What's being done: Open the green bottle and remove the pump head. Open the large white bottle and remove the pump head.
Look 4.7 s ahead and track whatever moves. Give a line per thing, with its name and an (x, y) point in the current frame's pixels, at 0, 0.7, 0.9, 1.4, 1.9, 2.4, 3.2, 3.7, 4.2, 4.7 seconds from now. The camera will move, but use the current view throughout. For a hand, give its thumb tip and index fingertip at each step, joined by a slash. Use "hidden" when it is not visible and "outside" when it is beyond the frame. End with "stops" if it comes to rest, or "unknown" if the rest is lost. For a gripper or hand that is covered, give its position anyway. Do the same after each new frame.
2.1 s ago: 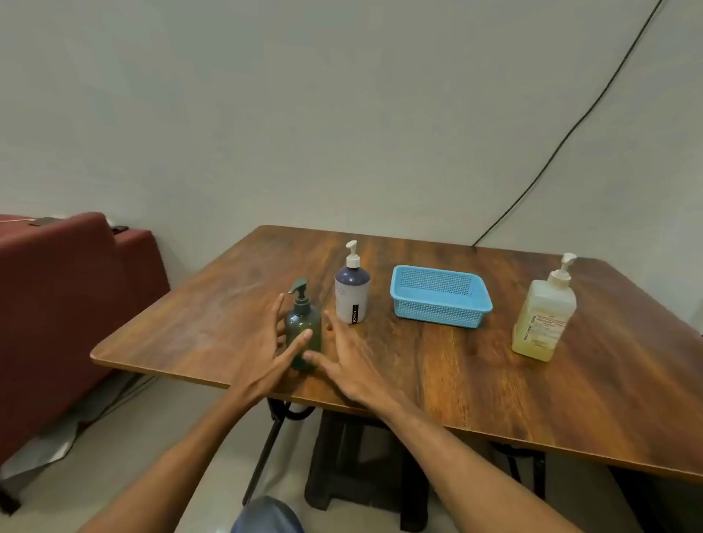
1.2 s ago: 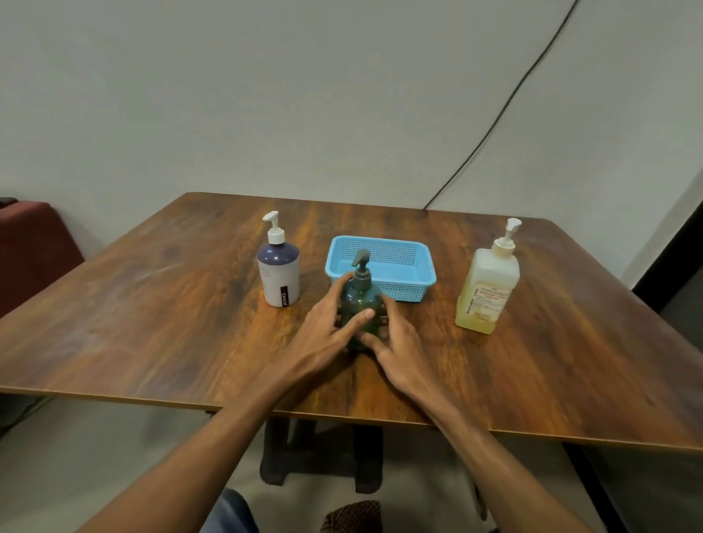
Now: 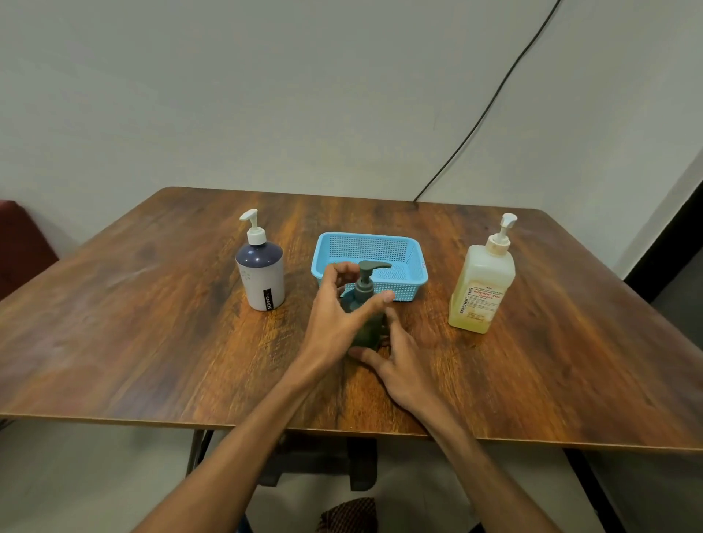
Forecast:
green pump head with tube: (364, 285) (364, 282) (364, 283) (363, 281) (345, 231) (305, 278) (303, 347) (308, 350) stops
left hand: (388, 295)/(364, 269) (370, 296)/(361, 271) (371, 295)/(363, 265) (377, 290)/(358, 271) (364, 236)/(341, 221) (325, 284)/(304, 263) (304, 361)/(308, 335) (301, 344)/(312, 313) (336, 326)/(333, 289) (363, 301)/(351, 264)
right hand: (351, 345)/(371, 296) (350, 345)/(370, 296) (350, 345)/(369, 296) (349, 345)/(370, 296) (349, 344)/(369, 299) (349, 345)/(369, 300) (349, 347)/(370, 302) (347, 349)/(374, 301) (419, 322)/(437, 296) (467, 310)/(490, 288)

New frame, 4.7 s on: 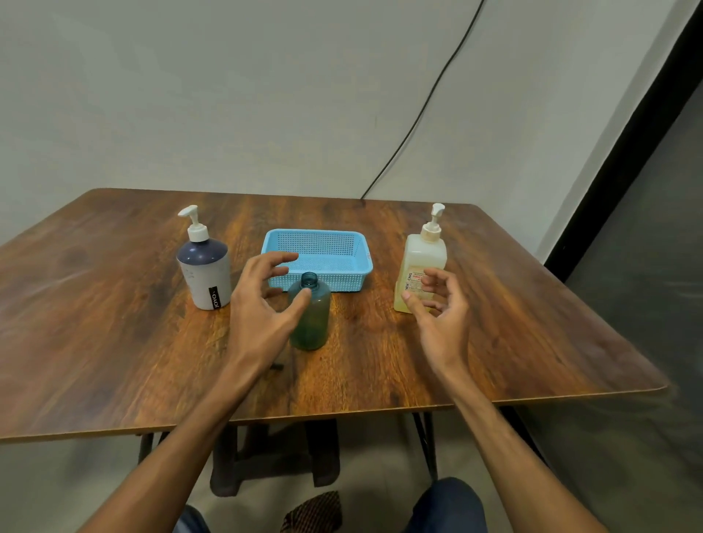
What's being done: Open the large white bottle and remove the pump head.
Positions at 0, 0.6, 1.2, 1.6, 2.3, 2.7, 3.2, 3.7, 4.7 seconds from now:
large white bottle with yellow liquid: (421, 273) (421, 273) (415, 279) (394, 303) (392, 316) stops
white pump head with tube: (432, 230) (432, 230) (423, 234) (403, 251) (400, 266) stops
left hand: (308, 289)/(295, 253) (406, 265)/(397, 232) (408, 265)/(396, 233) (397, 270)/(386, 232) (400, 307)/(378, 264) (411, 316)/(381, 263) stops
right hand: (406, 292)/(425, 271) (421, 273)/(457, 245) (404, 288)/(425, 253) (387, 311)/(404, 269) (386, 329)/(404, 278) (417, 282)/(420, 242) (395, 275)/(400, 257) (398, 271)/(402, 253) (386, 273)/(399, 254)

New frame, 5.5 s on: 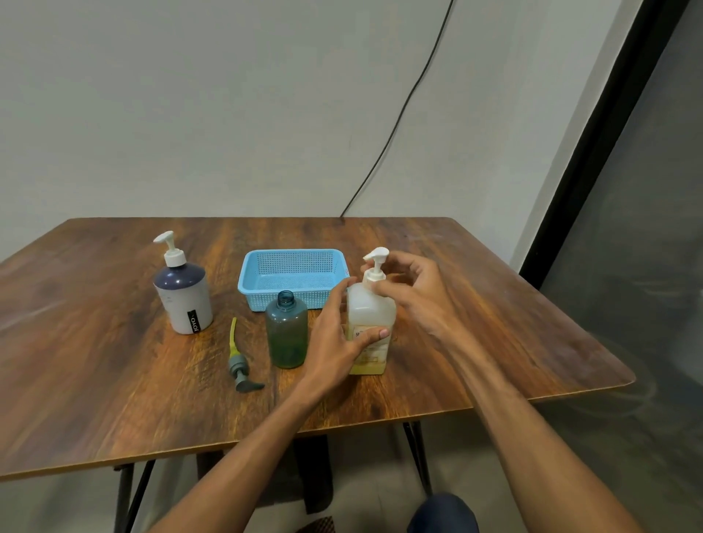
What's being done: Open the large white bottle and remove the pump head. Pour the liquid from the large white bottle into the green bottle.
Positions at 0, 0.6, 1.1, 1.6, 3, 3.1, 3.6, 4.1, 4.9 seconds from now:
green bottle: (287, 331) (287, 331) (287, 331) (287, 331) (287, 331) (287, 331) (287, 331) (288, 323) (283, 308)
large white bottle with yellow liquid: (370, 327) (370, 330) (370, 329) (371, 329) (371, 328) (371, 327) (369, 328) (357, 322) (343, 286)
white pump head with tube: (375, 277) (377, 277) (391, 247) (452, 193) (395, 342) stops
left hand: (388, 326)/(354, 277) (390, 327)/(356, 277) (388, 328)/(357, 278) (387, 328)/(357, 278) (393, 329)/(357, 277) (393, 330)/(355, 276) (320, 318)/(299, 288) (314, 337)/(279, 299) (305, 327)/(272, 279)
right hand: (371, 284)/(369, 264) (361, 284)/(379, 273) (387, 257)/(393, 235) (442, 200)/(454, 186) (385, 346)/(404, 320) (391, 342)/(402, 319) (356, 351)/(384, 289) (334, 341)/(361, 293) (344, 316)/(349, 260)

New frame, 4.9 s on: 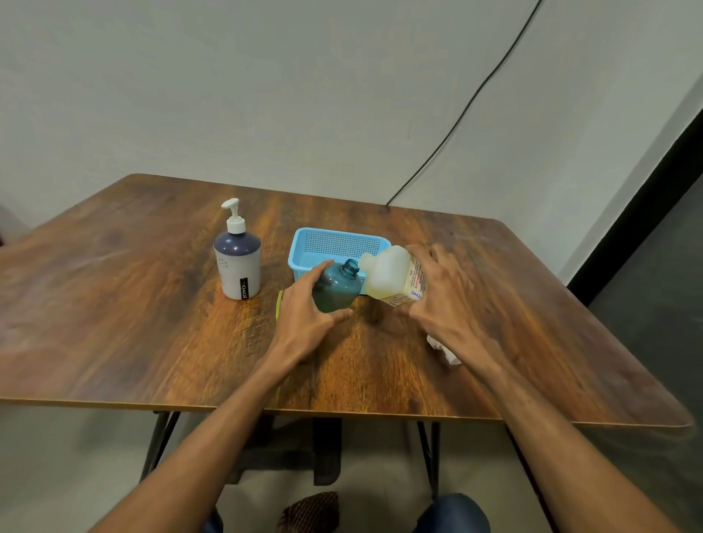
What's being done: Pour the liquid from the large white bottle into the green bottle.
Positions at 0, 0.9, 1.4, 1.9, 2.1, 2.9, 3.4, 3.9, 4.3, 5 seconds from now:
green bottle: (335, 289) (340, 288) (341, 291) (343, 291) (344, 291) (346, 289) (346, 291) (347, 291) (347, 291) (349, 284)
large white bottle with yellow liquid: (397, 276) (403, 273) (404, 275) (407, 275) (408, 276) (410, 275) (411, 276) (411, 276) (412, 277) (416, 271)
left hand: (353, 311)/(327, 259) (354, 314)/(332, 259) (355, 317)/(336, 261) (358, 319)/(338, 263) (358, 320)/(339, 262) (361, 319)/(342, 263) (360, 320)/(342, 265) (360, 321)/(342, 264) (361, 321)/(343, 265) (363, 314)/(345, 256)
right hand: (393, 306)/(406, 250) (412, 301)/(414, 245) (413, 301)/(415, 243) (422, 299)/(418, 248) (434, 296)/(421, 249) (420, 299)/(420, 245) (423, 301)/(423, 245) (422, 302)/(421, 245) (421, 300)/(422, 244) (422, 295)/(425, 239)

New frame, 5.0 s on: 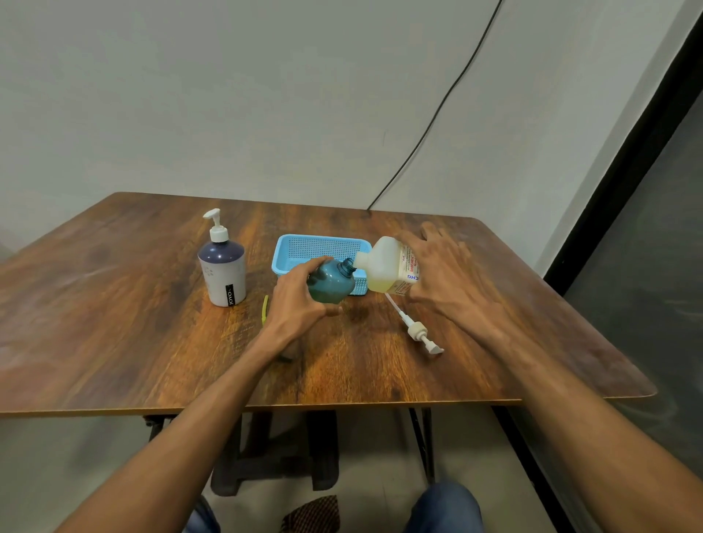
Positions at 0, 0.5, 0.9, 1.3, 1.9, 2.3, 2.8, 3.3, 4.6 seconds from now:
green bottle: (330, 282) (331, 292) (332, 290) (331, 289) (337, 293) (337, 295) (333, 302) stops
large white bottle with yellow liquid: (391, 266) (390, 275) (391, 273) (390, 270) (394, 275) (393, 276) (387, 281) (384, 281) (381, 278)
left hand: (344, 310)/(325, 257) (344, 319)/(326, 266) (347, 318)/(326, 266) (346, 317)/(326, 265) (352, 321)/(332, 268) (351, 323)/(332, 269) (348, 328)/(330, 276) (346, 328)/(326, 277) (345, 326)/(324, 275)
right hand: (398, 288)/(397, 236) (394, 300)/(396, 244) (400, 295)/(397, 240) (398, 293)/(395, 238) (403, 297)/(398, 240) (402, 298)/(398, 242) (394, 304)/(391, 248) (392, 303)/(387, 246) (390, 300)/(385, 244)

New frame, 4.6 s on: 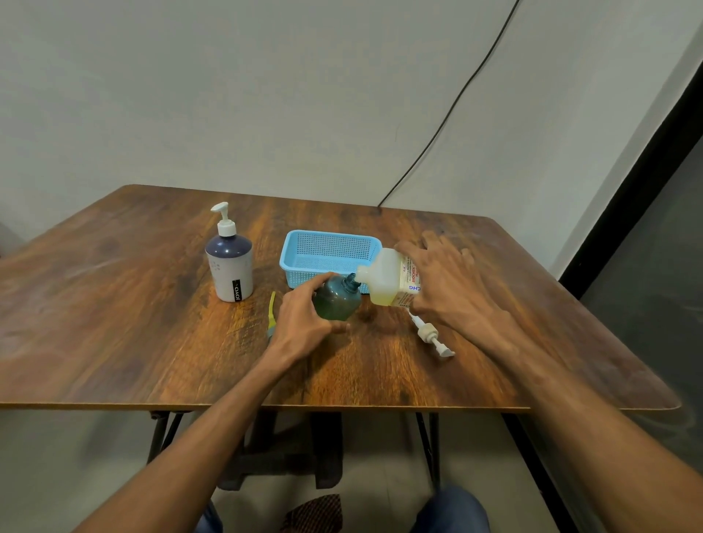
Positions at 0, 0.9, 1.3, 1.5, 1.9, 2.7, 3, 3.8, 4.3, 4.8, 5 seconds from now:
green bottle: (336, 299) (336, 297) (333, 292) (332, 290) (336, 292) (332, 290) stops
large white bottle with yellow liquid: (392, 278) (392, 276) (389, 271) (390, 268) (394, 270) (391, 267) stops
left hand: (353, 326)/(333, 273) (352, 324)/(332, 270) (348, 320)/(331, 265) stops
right hand: (401, 300)/(397, 242) (400, 299)/(396, 241) (400, 293)/(395, 240) (400, 289)/(396, 236) (402, 295)/(400, 238) (402, 292)/(397, 234) (403, 288)/(396, 230) (408, 285)/(399, 224) stops

